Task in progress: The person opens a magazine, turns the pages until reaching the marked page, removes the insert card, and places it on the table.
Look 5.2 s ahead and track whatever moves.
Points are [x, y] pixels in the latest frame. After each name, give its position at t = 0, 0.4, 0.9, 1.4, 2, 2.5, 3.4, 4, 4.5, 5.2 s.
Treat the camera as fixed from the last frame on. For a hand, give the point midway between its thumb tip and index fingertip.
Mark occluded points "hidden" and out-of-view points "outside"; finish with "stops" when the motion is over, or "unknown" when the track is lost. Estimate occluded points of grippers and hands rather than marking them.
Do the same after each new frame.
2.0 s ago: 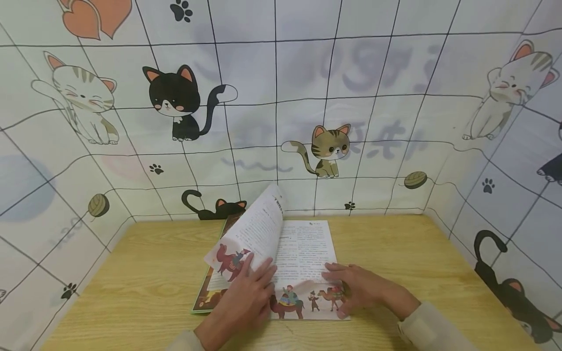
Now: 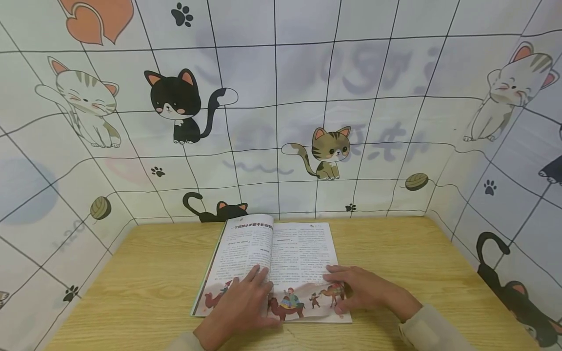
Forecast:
left hand: [280, 306] [279, 307] [279, 306] [283, 294] [294, 296] [287, 297] [272, 299] [273, 290] [274, 291] [280, 300]
right hand: [332, 294] [330, 292] [330, 289] [327, 278] [331, 256] [331, 273] [335, 299] [334, 298] [334, 298] [330, 294]

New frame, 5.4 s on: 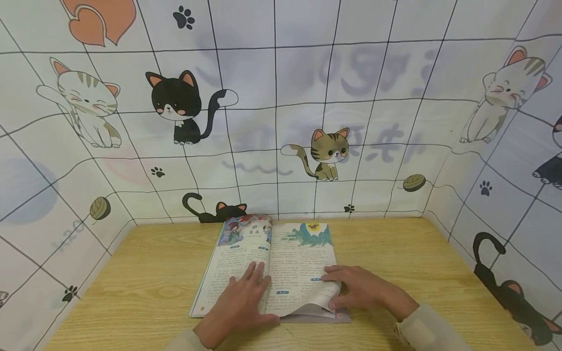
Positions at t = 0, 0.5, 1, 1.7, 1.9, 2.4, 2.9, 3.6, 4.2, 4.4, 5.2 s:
left hand: [278, 299] [281, 291] [290, 296] [280, 301] [276, 301] [271, 296] [269, 296] [273, 297] [278, 306] [278, 306] [288, 294]
right hand: [328, 293] [326, 276] [331, 256] [332, 292] [334, 297] unknown

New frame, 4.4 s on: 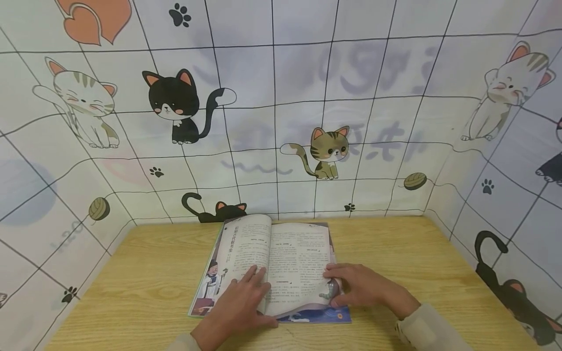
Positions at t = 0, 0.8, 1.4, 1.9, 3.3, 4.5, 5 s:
left hand: [278, 307] [287, 294] [290, 301] [278, 299] [268, 301] [270, 301] [275, 308]
right hand: [330, 291] [329, 262] [333, 267] [333, 296] [334, 297] [332, 294] [330, 292]

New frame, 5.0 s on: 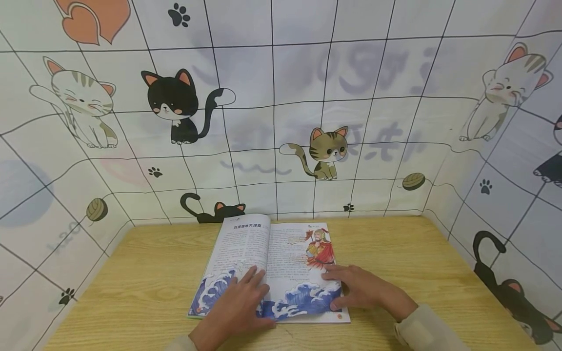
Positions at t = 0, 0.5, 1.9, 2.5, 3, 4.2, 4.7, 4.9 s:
left hand: [275, 309] [274, 308] [284, 299] [271, 297] [271, 299] [271, 294] [279, 303] [279, 305]

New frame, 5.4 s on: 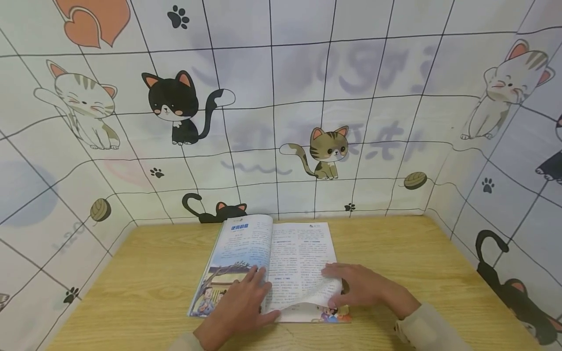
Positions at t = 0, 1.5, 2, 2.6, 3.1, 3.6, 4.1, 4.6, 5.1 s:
left hand: [279, 301] [276, 299] [270, 298] [272, 293] stops
right hand: [328, 287] [334, 297] [332, 297] [332, 298] [330, 294] [309, 257] [299, 256] stops

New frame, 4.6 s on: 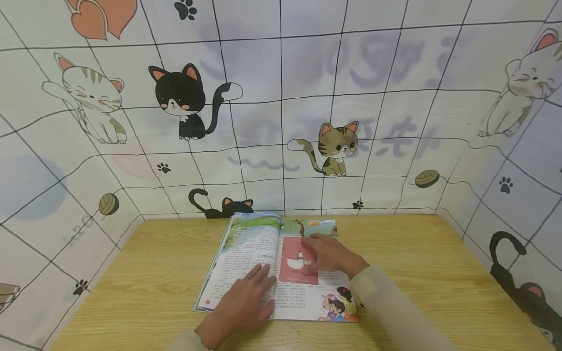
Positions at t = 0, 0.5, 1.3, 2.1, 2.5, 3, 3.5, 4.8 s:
pink insert card with a goose picture: [299, 260] [298, 262] [300, 265] [305, 265] [320, 261] [351, 259] [368, 262] [379, 274]
right hand: [305, 256] [305, 258] [309, 255] [320, 245] [334, 239] [364, 237] [378, 239] [382, 254]

